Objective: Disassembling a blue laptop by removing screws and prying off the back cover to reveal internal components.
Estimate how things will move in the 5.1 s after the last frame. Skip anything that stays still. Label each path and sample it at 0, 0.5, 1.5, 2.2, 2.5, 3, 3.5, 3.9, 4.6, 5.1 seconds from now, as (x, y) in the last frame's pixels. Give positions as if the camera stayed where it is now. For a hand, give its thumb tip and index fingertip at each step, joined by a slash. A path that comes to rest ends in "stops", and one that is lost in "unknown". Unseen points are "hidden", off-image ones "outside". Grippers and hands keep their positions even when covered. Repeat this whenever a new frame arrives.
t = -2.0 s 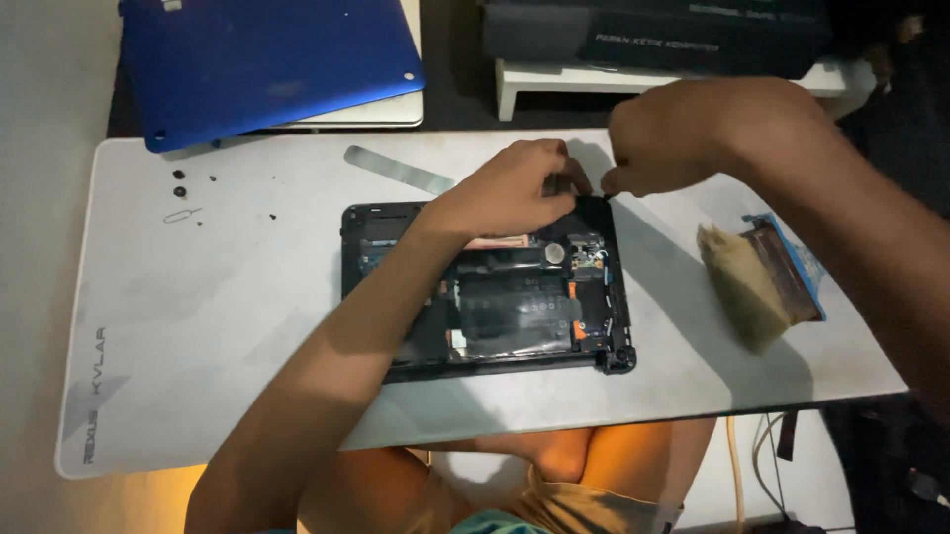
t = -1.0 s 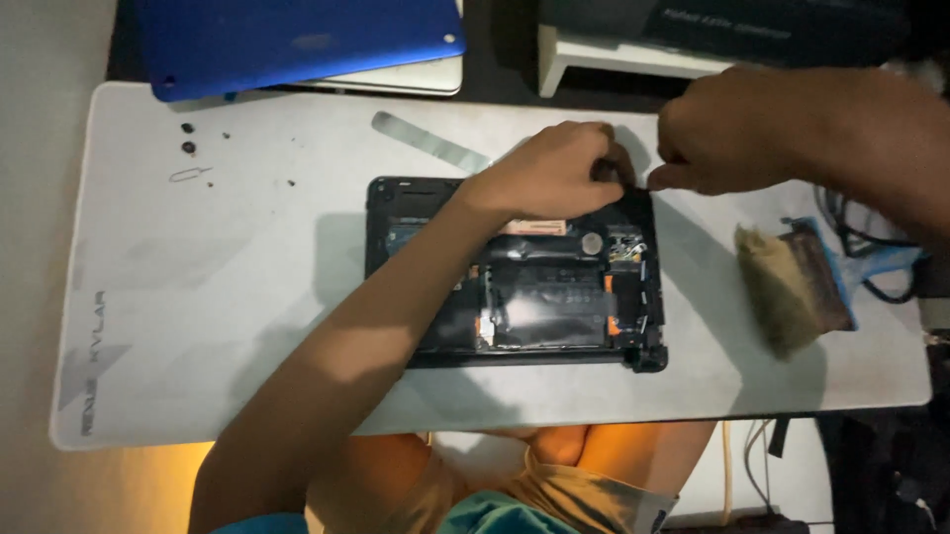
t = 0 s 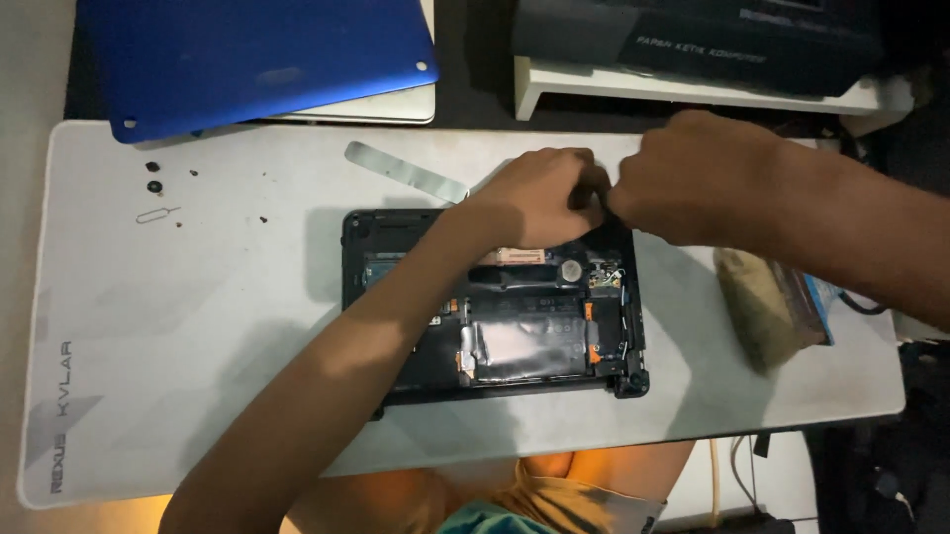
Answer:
blue and black screwdriver: (654, 202) (677, 191) hidden hidden hidden (689, 197) (687, 195) (672, 196) (690, 177) (689, 187)
left hand: (597, 215)/(590, 210) (598, 217)/(608, 213) (611, 227)/(600, 220) (616, 231)/(620, 221) (607, 231)/(614, 222) (638, 229)/(627, 213) (650, 218)/(654, 215) (648, 224)/(643, 212) (615, 210)/(627, 207) (613, 236)/(621, 217)
right hand: (645, 199)/(670, 209) (674, 209)/(682, 194) (673, 222)/(670, 244) (658, 223)/(652, 233) (683, 220)/(682, 228) (671, 198)/(655, 169) (695, 167)/(723, 185) (677, 191)/(711, 181) (693, 162)/(704, 149) (682, 185)/(695, 150)

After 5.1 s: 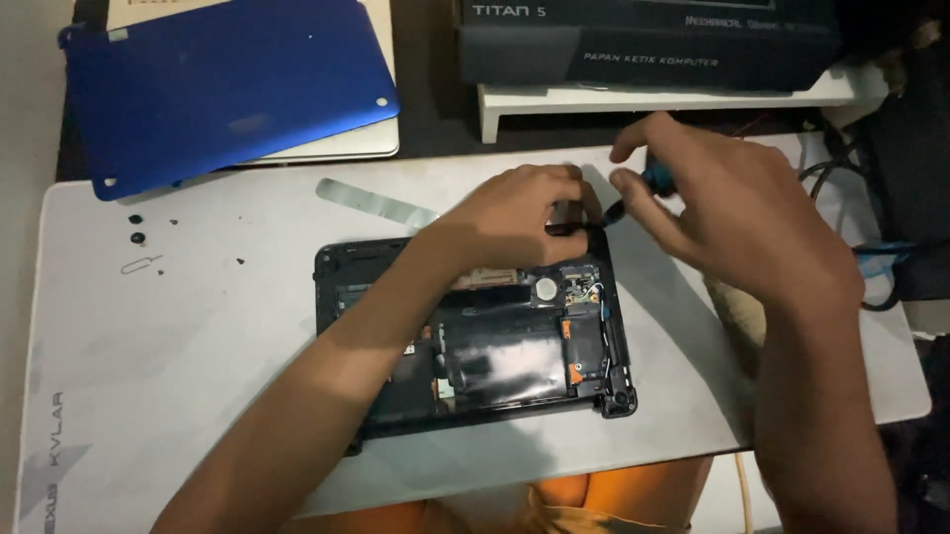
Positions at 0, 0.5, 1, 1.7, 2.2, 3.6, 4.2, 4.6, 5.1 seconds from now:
right hand: (633, 187)/(642, 151) (647, 203)/(631, 155) (629, 182)/(641, 158) (638, 193)/(631, 150) (630, 180)/(641, 133) (624, 174)/(637, 149) (620, 172)/(637, 146) (631, 174)/(645, 151) (627, 188)/(634, 152)

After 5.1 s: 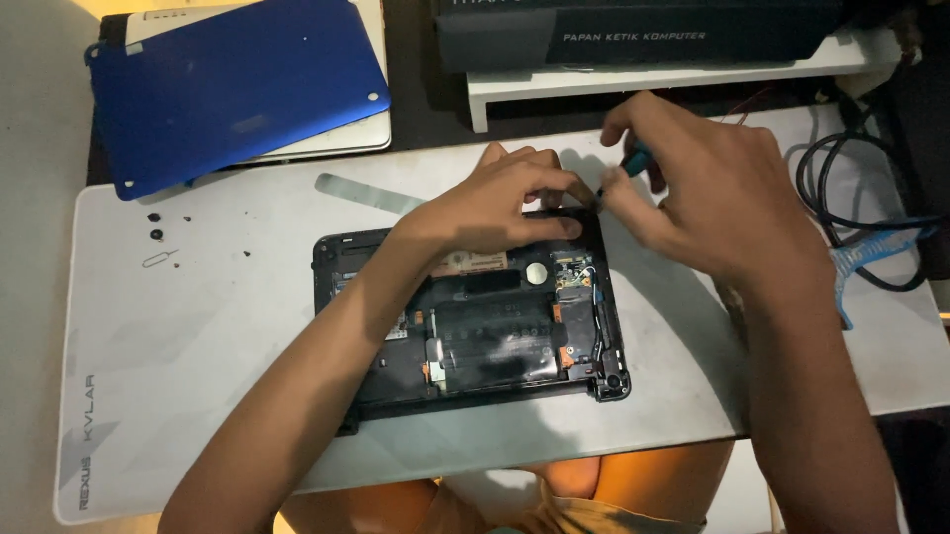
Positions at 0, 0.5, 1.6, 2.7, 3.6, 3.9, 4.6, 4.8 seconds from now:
blue and black screwdriver: (626, 171) (638, 171) (662, 156) (648, 145) (374, 177) (380, 175) (368, 170) (338, 190)
left hand: (576, 236)/(579, 212) (578, 234)/(581, 218) (602, 217)/(589, 185) (287, 203)/(275, 221) (309, 240)/(326, 225) (310, 240)/(326, 223) (292, 227)/(320, 206) (322, 232)/(320, 213)
right hand: (617, 170)/(623, 134) (631, 170)/(629, 129) (650, 121)/(655, 109) (668, 104)/(655, 99) (376, 139)/(366, 130) (374, 141)/(370, 130) (352, 152)/(408, 137) (313, 169)/(382, 164)

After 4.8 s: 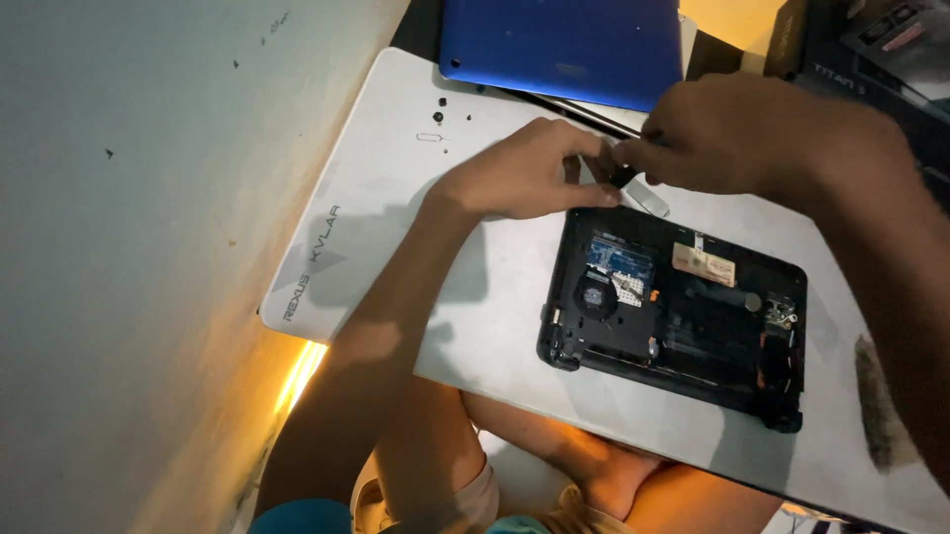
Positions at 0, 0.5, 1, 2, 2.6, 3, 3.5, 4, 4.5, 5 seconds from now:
blue and black screwdriver: (623, 175) (610, 192) (620, 168) (627, 152) (627, 161) (629, 160) (634, 167) (622, 168) (626, 177) (637, 178)
left hand: (614, 204)/(598, 186) (566, 205)/(580, 203) (588, 202)/(592, 194) (631, 214)/(633, 156) (600, 210)/(612, 183) (596, 201)/(615, 178) (599, 212)/(607, 187) (579, 192)/(596, 178) (560, 204)/(571, 204) (561, 212)/(565, 209)
right hand: (629, 150)/(670, 173) (621, 169)/(671, 193) (623, 177)/(598, 174) (617, 148)/(614, 127) (619, 160)/(620, 139) (615, 160)/(623, 142) (629, 181)/(623, 133) (635, 186)/(611, 135) (618, 164)/(638, 141) (625, 205)/(623, 145)

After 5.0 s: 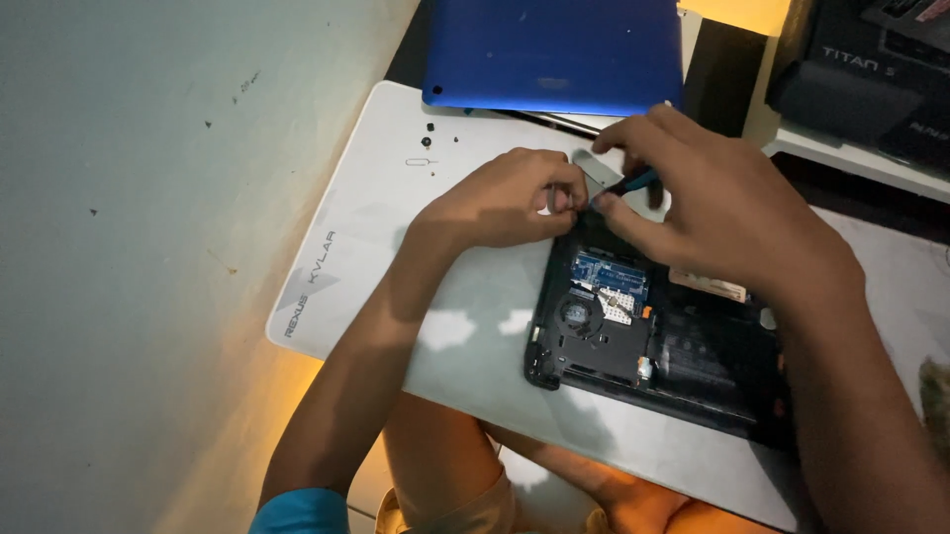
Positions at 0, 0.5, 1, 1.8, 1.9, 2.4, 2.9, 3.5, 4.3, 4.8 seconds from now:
blue and black screwdriver: (632, 182) (701, 147) (656, 168) (618, 181) (620, 181) (615, 186) (615, 185) (611, 186) (664, 166) (631, 171)
left hand: (561, 220)/(566, 216) (565, 219)/(562, 216) (571, 208)/(569, 196) (555, 216)/(558, 216) (553, 215)/(557, 216) (552, 211)/(554, 215) (551, 214)/(541, 215) (549, 209)/(563, 207) (565, 219)/(568, 212) (576, 201)/(565, 216)
right hand: (621, 210)/(617, 149) (709, 142)/(710, 116) (661, 160)/(666, 133) (611, 181)/(621, 157) (620, 183)/(620, 157) (607, 170)/(627, 149) (615, 171)/(620, 149) (601, 170)/(620, 158) (668, 129)/(686, 118) (627, 156)/(636, 141)

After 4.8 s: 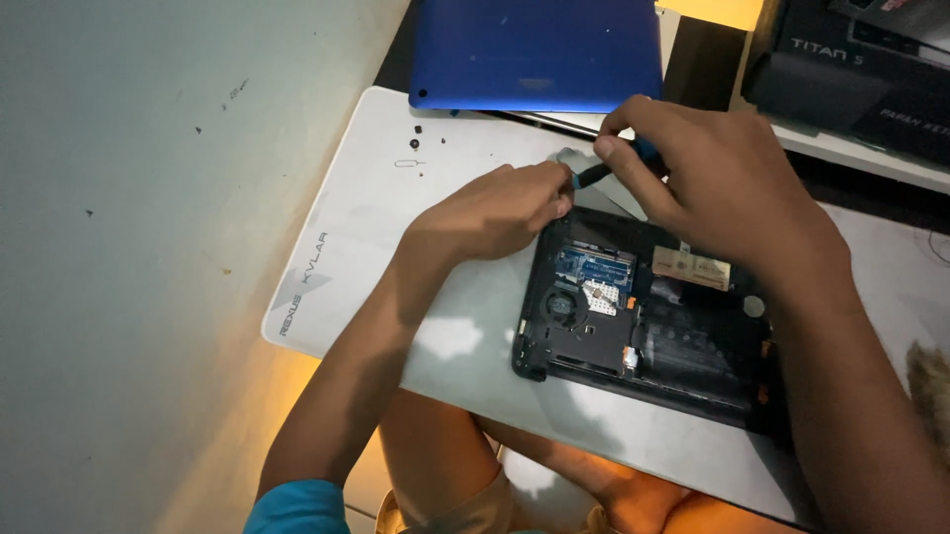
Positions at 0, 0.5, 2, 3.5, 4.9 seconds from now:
blue and black screwdriver: (615, 163) (604, 174) (584, 173) (713, 121) (846, 106)
left hand: (564, 195)/(555, 211) (544, 212)/(550, 205) (530, 211)/(547, 208) (480, 146)/(479, 145) (463, 131)/(471, 124)
right hand: (609, 148)/(619, 133) (612, 151)/(616, 141) (591, 174)/(583, 135) (730, 91)/(737, 80) (836, 73)/(848, 63)

